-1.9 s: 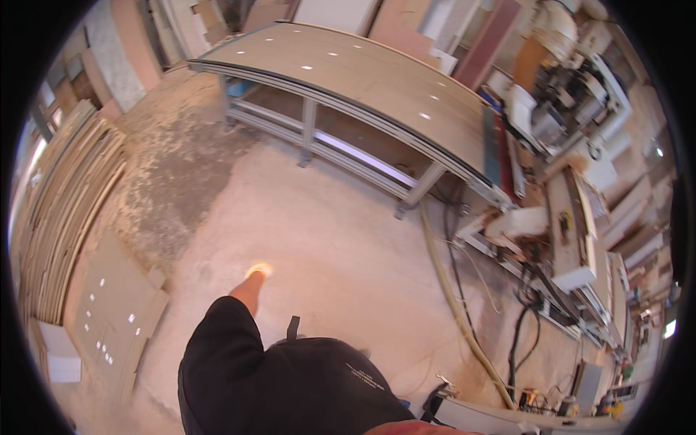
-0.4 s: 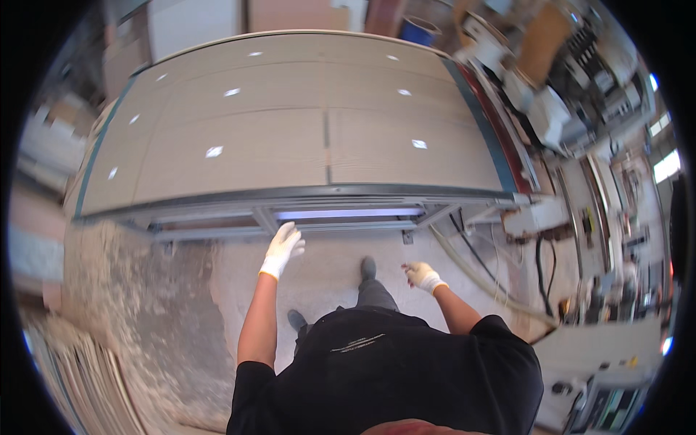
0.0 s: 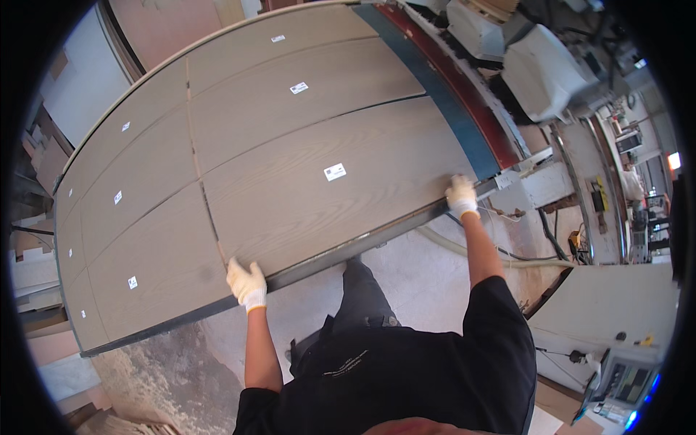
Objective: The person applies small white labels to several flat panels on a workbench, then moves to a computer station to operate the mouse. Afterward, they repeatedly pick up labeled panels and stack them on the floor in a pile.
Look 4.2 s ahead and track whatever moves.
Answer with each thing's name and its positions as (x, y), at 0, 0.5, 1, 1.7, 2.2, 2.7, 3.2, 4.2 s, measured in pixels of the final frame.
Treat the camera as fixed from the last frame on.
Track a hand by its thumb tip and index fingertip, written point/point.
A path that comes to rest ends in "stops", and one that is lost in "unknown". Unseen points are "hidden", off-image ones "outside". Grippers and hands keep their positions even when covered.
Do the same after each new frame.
large grey-brown labeled panel: (332, 179) (339, 193) (352, 201) hidden hidden hidden hidden hidden
large grey-brown labeled panel: (301, 94) (301, 94) (295, 100) (343, 183) (350, 192) (350, 192) hidden hidden
large grey-brown labeled panel: (277, 40) (277, 40) (277, 40) (277, 40) (273, 47) (296, 60) (356, 154) (343, 235)
left hand: (253, 266)/(232, 261) (229, 275)/(221, 286) (220, 181)/(204, 181) (222, 260)/(220, 280) (201, 103)/(188, 109) (193, 117)/(193, 128) (221, 270)/(214, 285) (295, 291)/(302, 283)
right hand: (449, 192)/(454, 182) (467, 173)/(475, 175) (428, 111)/(437, 107) (474, 153)/(483, 159) (374, 50)/(381, 46) (398, 58)/(408, 61) (478, 159)/(491, 157) (332, 158)/(339, 149)

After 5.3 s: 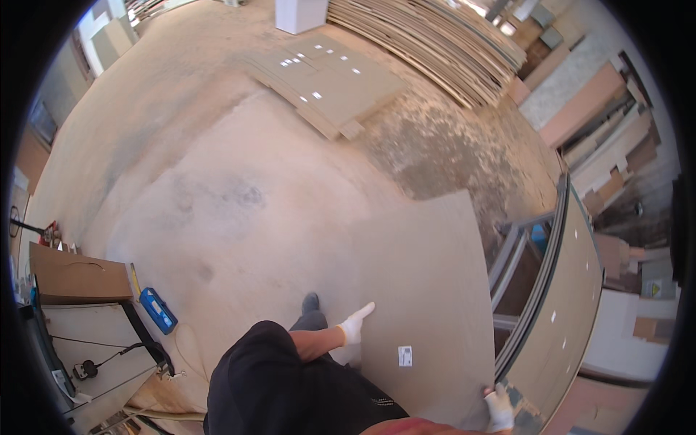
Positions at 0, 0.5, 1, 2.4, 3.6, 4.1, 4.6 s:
large grey-brown labeled panel: (419, 321) (303, 147) (243, 84) (292, 53) stops
left hand: (372, 302)/(387, 312) (239, 154)/(260, 156) (193, 114)/(207, 120) (279, 48)/(273, 54) (249, 67)/(242, 75) (235, 45)/(231, 47) (263, 75)/(257, 74)
right hand: (485, 390)/(490, 388) (378, 119)/(395, 124) (278, 49)/(290, 56) (292, 63)/(291, 76) (267, 92)/(264, 102) (214, 111)/(214, 114) (226, 129)/(232, 133)

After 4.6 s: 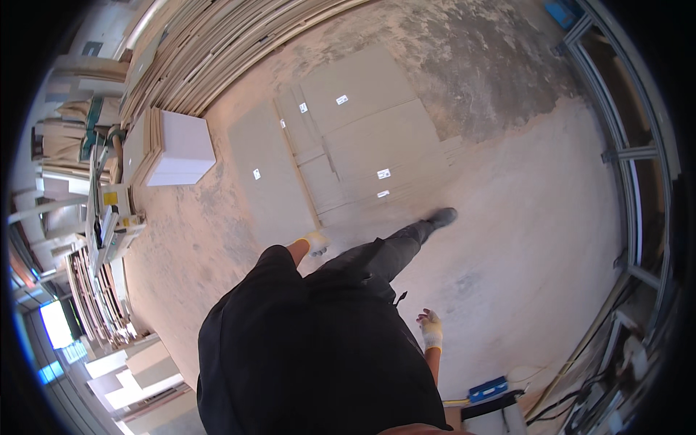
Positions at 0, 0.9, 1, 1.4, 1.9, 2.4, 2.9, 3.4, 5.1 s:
short narrow labeled wood strip: hidden hidden hidden hidden hidden hidden outside outside (313, 158)
left hand: (331, 247)/(323, 252) (453, 240)/(450, 249) (463, 247)/(459, 253) (486, 210)/(480, 217) (506, 55)/(500, 61) (453, 99)/(454, 112) (377, 26)/(382, 34) (396, 26)/(402, 23) (328, 144)/(334, 149)
right hand: (421, 319)/(422, 309) (568, 229)/(561, 221) (569, 216)/(562, 208) (580, 166)/(571, 157) (584, 114)/(580, 115) outside outside outside (312, 84)/(307, 86)

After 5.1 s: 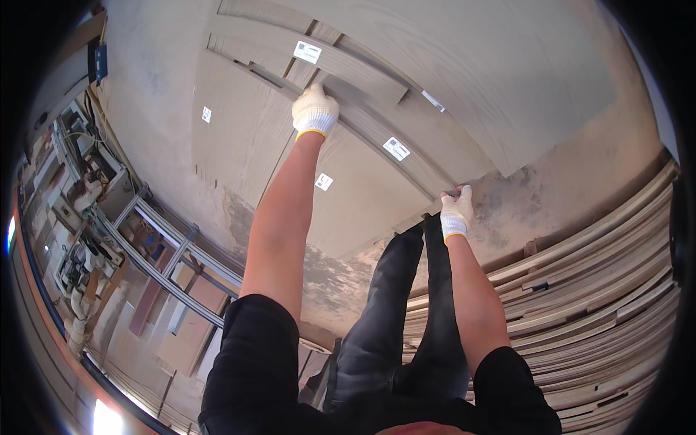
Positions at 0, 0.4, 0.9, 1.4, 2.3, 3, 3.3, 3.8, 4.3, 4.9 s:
short narrow labeled wood strip: (318, 57) (315, 55) (302, 56) (302, 58) (317, 77) (420, 188) (407, 156) (409, 149) (414, 150) (413, 157)
long narrow labeled wood strip: (391, 145) (420, 143) (423, 141) (420, 138) (421, 138) (427, 129) (416, 120) stops
left hand: (326, 92)/(322, 87) (338, 50)/(321, 69) (333, 56)/(305, 69) (336, 52)/(303, 71) (348, 78)/(332, 83) (463, 213)/(440, 211) (435, 174)/(417, 179) (386, 160)/(387, 157) (387, 175)/(391, 174) (300, 76)/(282, 80)
right hand: (443, 194)/(458, 190) (465, 194)/(484, 192) (465, 193)/(483, 192) (466, 189)/(484, 189) (469, 189)/(480, 183) (486, 180)/(487, 178) (491, 197)/(491, 196) (472, 191)/(473, 182) (466, 202)/(473, 192) (481, 200)/(487, 190)

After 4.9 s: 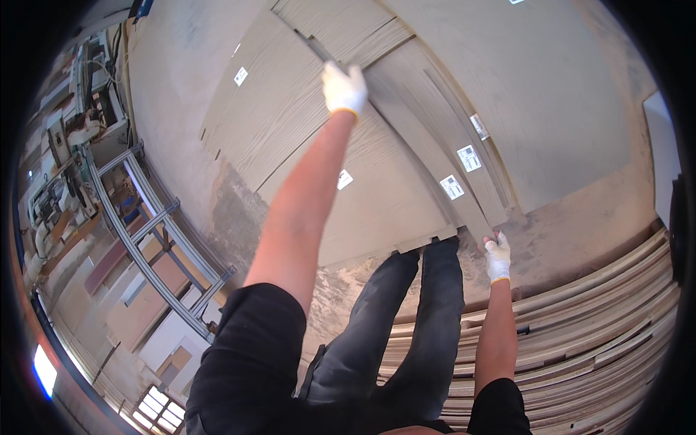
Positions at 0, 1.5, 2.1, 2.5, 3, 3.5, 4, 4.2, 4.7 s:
short narrow labeled wood strip: (444, 176) (420, 149) stops
medium grey-brown labeled panel: (359, 190) (359, 190) (359, 190) (359, 190) (345, 189) (351, 232) (458, 253) (482, 232) (298, 158)
left hand: (356, 68)/(335, 66) (343, 75)/(338, 65) (317, 326)/(315, 327) (310, 262)/(313, 261) (312, 236)/(314, 237) (275, 249)/(283, 250) (316, 196)/(315, 193) (334, 201)/(331, 197) (263, 216)/(272, 221)
right hand: (484, 238)/(490, 229) (467, 210)/(480, 211) (434, 332)/(449, 315) (421, 254)/(438, 236) (419, 198)/(446, 187) (455, 259)/(461, 256) (499, 323)/(492, 319) (534, 308)/(533, 306) (390, 130)/(420, 118)

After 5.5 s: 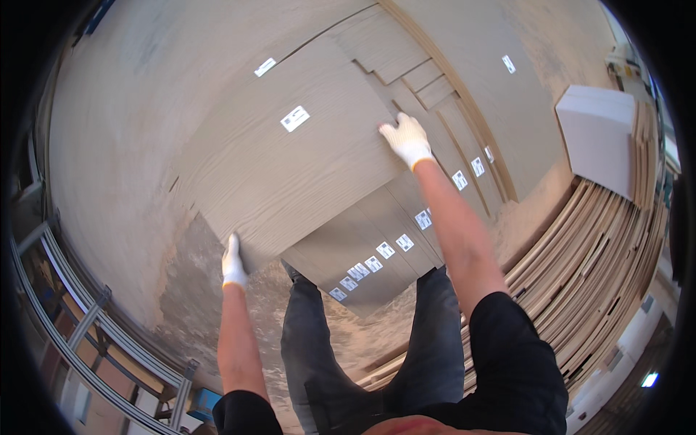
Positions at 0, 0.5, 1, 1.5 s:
medium grey-brown labeled panel: (291, 152) (400, 307) hidden (652, 163)
left hand: (233, 232)/(240, 236) (257, 384)/(253, 371) unknown
right hand: (379, 122)/(399, 118) (486, 297)/(471, 305) (641, 303)/(629, 287) (662, 234)/(658, 222)

